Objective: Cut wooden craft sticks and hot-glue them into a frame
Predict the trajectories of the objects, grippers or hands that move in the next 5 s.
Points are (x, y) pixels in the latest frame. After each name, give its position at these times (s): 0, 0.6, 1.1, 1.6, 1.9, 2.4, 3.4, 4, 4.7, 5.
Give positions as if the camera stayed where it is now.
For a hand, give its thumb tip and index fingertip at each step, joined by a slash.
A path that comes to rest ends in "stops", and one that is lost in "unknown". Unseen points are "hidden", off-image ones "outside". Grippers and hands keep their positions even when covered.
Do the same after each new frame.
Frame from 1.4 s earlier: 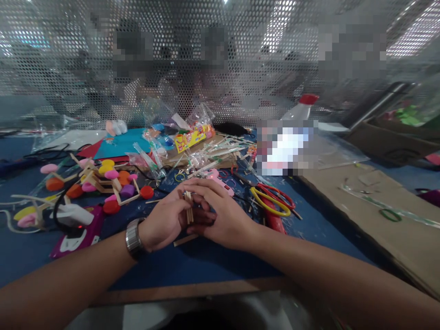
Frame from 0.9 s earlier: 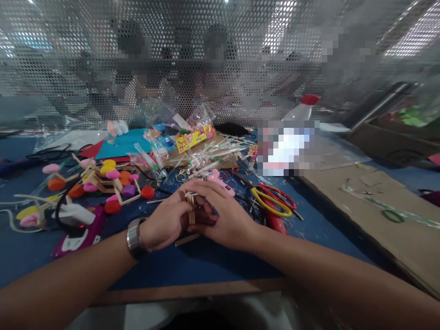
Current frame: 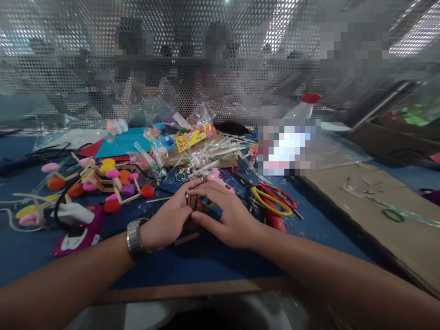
thin round wooden stick: (195, 203) (195, 191) (198, 184) (201, 195) (192, 237) (198, 244) (192, 244) hidden hidden hidden
pair of short wooden sticks: (190, 202) (186, 203) (185, 208) (188, 208) (188, 212) hidden hidden hidden (171, 219) (171, 219)
left hand: (201, 212)/(203, 183) (196, 196)/(198, 198) (199, 192)/(194, 209) (196, 188)/(189, 202) (196, 195)/(193, 209) (190, 205)/(187, 213) (193, 210)/(190, 212) (199, 215)/(199, 216) (172, 260)/(177, 247) (173, 257)/(178, 251)
right hand: (192, 215)/(187, 196) (205, 201)/(197, 175) (208, 193)/(202, 173) (213, 190)/(215, 196) (196, 219)/(208, 225) (198, 246)/(205, 241) (198, 241)/(198, 242) (193, 246)/(197, 243) (194, 245)/(203, 243) (193, 245)/(202, 243)

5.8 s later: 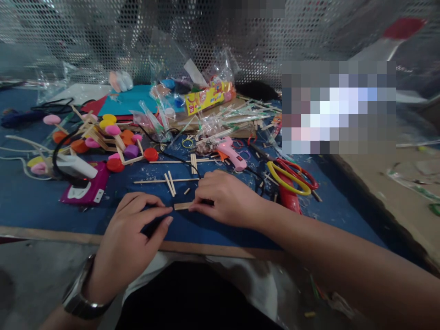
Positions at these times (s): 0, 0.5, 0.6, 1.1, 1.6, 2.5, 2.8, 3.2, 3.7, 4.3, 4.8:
left hand: (167, 213)/(172, 209) (166, 213)/(173, 208) (166, 212)/(174, 208) (166, 212)/(171, 202) (171, 212)/(178, 203) (180, 205)/(185, 209) (181, 204)/(185, 206) (181, 205)/(185, 207) (180, 206)/(184, 208) (179, 206)/(180, 215) (176, 209)/(182, 213)
right hand: (189, 208)/(199, 208) (189, 209)/(198, 208) (189, 209)/(198, 208) (188, 210)/(198, 208) (189, 208)/(199, 208) (199, 199)/(203, 193) (288, 138)/(288, 125) (301, 147)/(319, 113) (290, 151)/(291, 137) (190, 206)/(196, 212) (192, 206)/(190, 213)

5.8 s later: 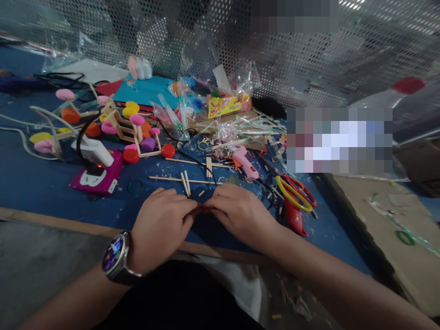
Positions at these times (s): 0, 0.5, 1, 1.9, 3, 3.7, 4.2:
red and black utility knife: (294, 217) (294, 217) (294, 217) (294, 217) (304, 216) (369, 259) (263, 259)
flat wooden craft stick: (201, 205) (201, 206) (201, 206) (201, 206) (206, 206) (211, 205) (212, 205)
left hand: (194, 208)/(197, 214) (195, 207)/(197, 213) (195, 208)/(197, 214) (195, 207)/(198, 213) (199, 205)/(200, 210) (193, 207)/(213, 204) (194, 207)/(213, 204)
right hand: (207, 203)/(205, 212) (209, 203)/(205, 212) (210, 202)/(204, 213) (208, 203)/(204, 213) (299, 215)/(295, 200) (381, 291)/(376, 264) (256, 257)/(259, 277)

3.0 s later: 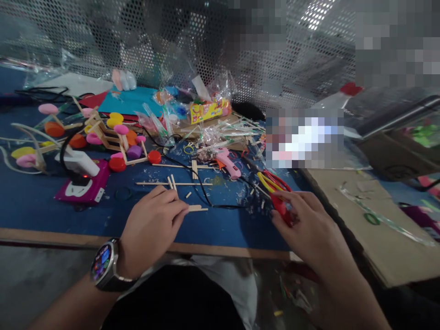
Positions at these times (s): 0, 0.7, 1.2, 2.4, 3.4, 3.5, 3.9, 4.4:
red and black utility knife: (283, 209) (330, 240) (244, 251) (225, 264) (218, 268) (219, 267) (226, 267) (225, 267)
left hand: (186, 207)/(188, 212) (181, 210)/(199, 206) (182, 210)/(200, 205) (181, 211)/(199, 206) (185, 210)/(198, 207) (186, 211)/(198, 207) (187, 214)/(197, 209) (191, 214)/(196, 213)
right hand: (278, 209)/(274, 196) (337, 266)/(334, 244) (237, 250)/(239, 268) (214, 249)/(201, 249) (205, 254)/(197, 268) (205, 254)/(198, 268) (211, 252)/(202, 265) (210, 251)/(202, 266)

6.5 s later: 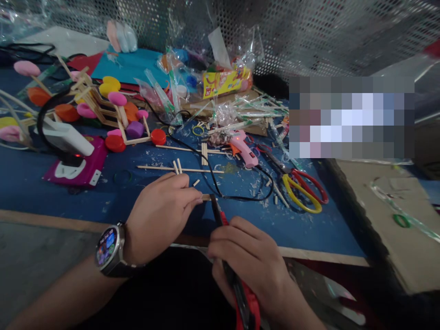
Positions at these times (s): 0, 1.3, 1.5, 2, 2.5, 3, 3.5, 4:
red and black utility knife: (233, 264) (233, 275) (252, 273) (244, 246) (234, 230) (232, 237) (231, 236) (232, 252)
left hand: (198, 196)/(199, 201) (200, 197)/(196, 205) (199, 196)/(195, 204) (199, 195)/(200, 202) (199, 194)/(206, 198) (201, 194)/(201, 205) (199, 195)/(196, 210) (205, 196)/(196, 211)
right hand: (217, 247)/(207, 263) (222, 280)/(215, 295) (235, 264)/(228, 279) (231, 240)/(223, 249) (231, 242)/(222, 254) (206, 264)/(215, 260) (222, 243)/(218, 261) (218, 251)/(215, 266)

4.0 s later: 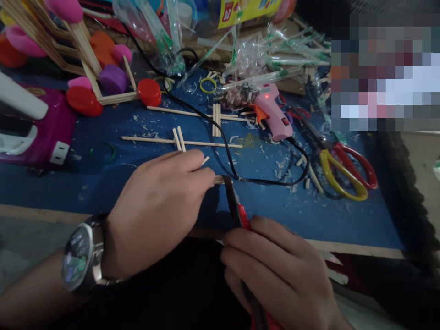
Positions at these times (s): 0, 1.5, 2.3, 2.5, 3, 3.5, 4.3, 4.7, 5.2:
red and black utility knife: (247, 252) (305, 293) (311, 260) (312, 253) (298, 237) (284, 233) (276, 238) (271, 240) (274, 245)
flat wooden craft stick: (217, 179) (215, 176) (216, 175) (216, 174) (211, 175) (211, 175) (212, 171) stops
thin round wooden stick: (219, 182) (223, 180) (222, 178) (223, 180) (231, 193) stops
left hand: (213, 179)/(200, 197) (208, 180)/(205, 185) (209, 187)/(209, 188) (210, 188)/(209, 189) (222, 199)/(215, 202) (232, 228)/(228, 194) (223, 226)/(233, 193) (219, 221)/(236, 190) (219, 217)/(236, 192)
right hand: (229, 251)/(225, 267) (280, 264)/(277, 270) unknown

